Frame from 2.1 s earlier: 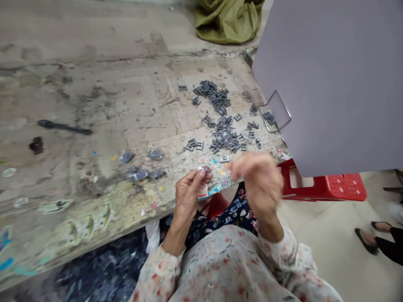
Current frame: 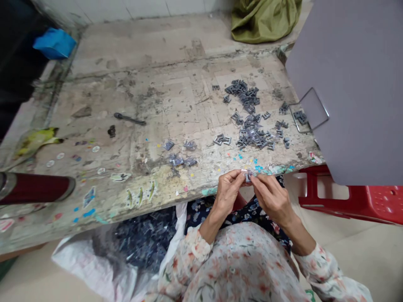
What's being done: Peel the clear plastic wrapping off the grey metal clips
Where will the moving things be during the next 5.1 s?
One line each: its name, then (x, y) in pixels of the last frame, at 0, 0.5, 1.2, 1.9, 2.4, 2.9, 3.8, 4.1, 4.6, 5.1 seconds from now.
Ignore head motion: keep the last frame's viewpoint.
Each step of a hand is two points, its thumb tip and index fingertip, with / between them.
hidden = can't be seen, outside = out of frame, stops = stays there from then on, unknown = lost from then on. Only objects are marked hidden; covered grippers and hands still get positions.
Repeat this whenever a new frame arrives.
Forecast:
grey metal clip: (248, 176) (251, 174) (252, 172) (265, 173) (374, 213) outside (243, 170) (240, 170) (238, 168) (238, 166)
clear plastic wrapper: (246, 174) (249, 174) (251, 172) (262, 172) (365, 209) outside (242, 170) (239, 170) (238, 169) (238, 166)
left hand: (250, 173)/(251, 176) (251, 172)/(254, 175) (253, 174)/(258, 178) (258, 175)/(266, 172) unknown
right hand: (257, 187)/(248, 176) (256, 187)/(251, 175) (256, 184)/(252, 174) (268, 182)/(268, 165) (368, 221)/(381, 201) outside (249, 171)/(243, 168) (244, 173)/(241, 169) (243, 173)/(239, 168) (244, 172)/(237, 169)

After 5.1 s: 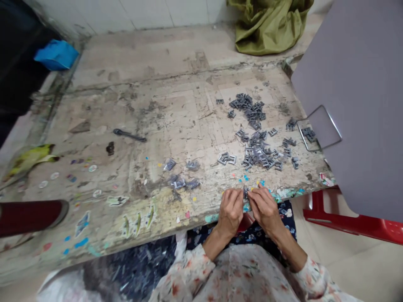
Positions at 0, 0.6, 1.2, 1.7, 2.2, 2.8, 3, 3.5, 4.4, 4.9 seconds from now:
grey metal clip: (246, 192) (226, 181) (206, 171) stops
grey metal clip: hidden hidden hidden (241, 177) (236, 176) (231, 204) (229, 206) (230, 204) (221, 228) (236, 195)
clear plastic wrapper: (246, 192) (226, 181) (206, 171) stops
clear plastic wrapper: hidden (270, 153) (238, 192) (230, 194) (228, 197) (226, 203) (227, 205) (228, 204) (220, 228) (235, 195)
left hand: (242, 201)/(250, 192) (223, 176)/(229, 169) (241, 189)/(242, 186) (231, 189)/(234, 189) (228, 191)/(232, 191) (229, 195)/(232, 196) (232, 197)/(235, 200) (234, 197)/(237, 200) (228, 211)/(232, 217) (233, 196)/(240, 192)
right hand: (253, 200)/(245, 196) (272, 152)/(267, 153) (247, 168)/(250, 166) (243, 178)/(243, 170) (247, 179)/(235, 175) (246, 203)/(235, 197) (246, 211)/(231, 205) (248, 210)/(234, 204) (235, 219)/(225, 211) (244, 198)/(234, 193)

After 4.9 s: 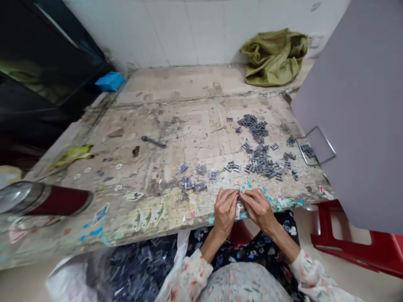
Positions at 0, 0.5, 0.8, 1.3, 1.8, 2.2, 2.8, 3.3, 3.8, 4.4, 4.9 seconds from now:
grey metal clip: (239, 194) (241, 199) (240, 200) (204, 170) stops
grey metal clip: hidden hidden hidden hidden hidden hidden (238, 168) (248, 185) (251, 192) (244, 204) (246, 201)
clear plastic wrapper: (239, 194) (241, 199) (240, 200) (204, 170) stops
clear plastic wrapper: hidden hidden hidden (267, 165) (249, 183) (246, 192) (229, 191) (234, 194) (238, 197) (241, 201) (244, 199)
left hand: (236, 198)/(243, 194) (238, 203)/(244, 194) (238, 204)/(244, 198) (197, 174)/(198, 161) (247, 182)/(250, 180) (245, 190)/(250, 194) (229, 188)/(232, 192) (235, 191)/(237, 193) (239, 193)/(239, 196) (243, 199)/(243, 205) (244, 195)/(245, 201)
right hand: (246, 200)/(238, 193) (245, 201)/(240, 201) (244, 201)/(241, 203) (268, 169)/(263, 166) (253, 186)/(252, 183) (248, 191)/(247, 193) (237, 170)/(236, 167) (253, 188)/(246, 186) (254, 196)/(248, 191) (255, 217)/(243, 210) (254, 214)/(246, 205)

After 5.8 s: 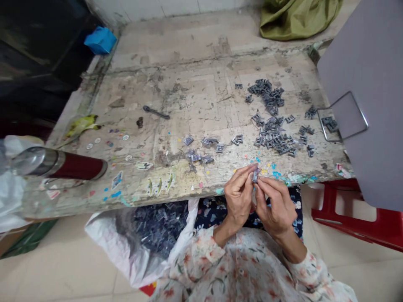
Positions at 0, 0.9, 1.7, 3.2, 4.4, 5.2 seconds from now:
grey metal clip: (255, 176) (253, 172) (252, 175) (211, 131) stops
clear plastic wrapper: (255, 174) (252, 171) (251, 175) (211, 131) stops
left hand: (253, 175)/(261, 170) (249, 182)/(254, 169) (248, 175)/(253, 171) (206, 149)/(206, 141) (257, 161)/(260, 159) (281, 171)/(281, 170)
right hand: (257, 187)/(256, 179) (254, 181)/(254, 171) (256, 183)/(250, 174) unknown

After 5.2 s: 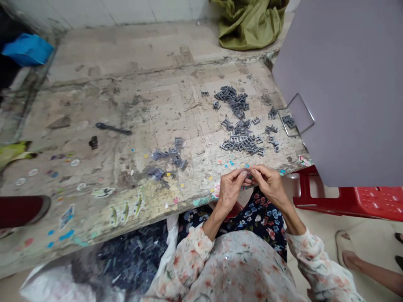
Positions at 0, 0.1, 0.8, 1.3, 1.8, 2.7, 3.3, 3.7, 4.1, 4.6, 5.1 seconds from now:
grey metal clip: hidden hidden (250, 168) (243, 177) (238, 178) (236, 180) (232, 177) (232, 179) (231, 178) (232, 180) (157, 158)
clear plastic wrapper: (248, 174) (248, 173) (239, 177) (238, 178) (237, 178) (235, 180) (232, 177) (232, 179) (231, 178) (232, 180) (157, 158)
left hand: (250, 172)/(252, 171) (247, 172)/(248, 171) (241, 174)/(242, 178) (238, 175)/(240, 178) (236, 177)/(242, 179) (232, 185)/(239, 179) (231, 176)/(235, 176) (230, 182)/(235, 177) (229, 184)/(235, 177) (228, 183)/(234, 180) (172, 165)/(171, 153)
right hand: (252, 173)/(246, 173) (255, 169)/(247, 168) (253, 170)/(252, 169) (247, 175)/(248, 174) (243, 186)/(236, 179) (237, 186)/(236, 180) (241, 183)/(231, 176) (236, 182)/(231, 178) (236, 182)/(234, 181) (239, 180)/(236, 179) (248, 132)/(246, 133)

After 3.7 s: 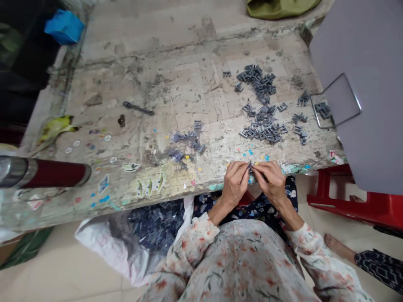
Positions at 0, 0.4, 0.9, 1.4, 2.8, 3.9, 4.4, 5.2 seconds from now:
grey metal clip: (251, 168) (249, 167) (251, 168) (177, 138) hidden hidden hidden hidden
grey metal clip: hidden hidden hidden hidden (247, 143) (261, 157) (264, 158) (257, 160)
clear plastic wrapper: (251, 168) (249, 167) (251, 168) (177, 138) hidden hidden hidden hidden
clear plastic wrapper: hidden hidden hidden (273, 117) (246, 158) (240, 161) (240, 164) (241, 165)
left hand: (249, 171)/(254, 166) (247, 173)/(254, 166) (246, 171)/(252, 169) (191, 147)/(191, 134) (250, 159)/(250, 160) (244, 161)/(242, 162) stops
right hand: (255, 171)/(250, 167) (254, 172)/(252, 170) (258, 170)/(254, 169) (273, 118)/(269, 119) (252, 162)/(245, 155) (251, 155)/(249, 156) (261, 156)/(258, 150) (284, 154)/(292, 138)

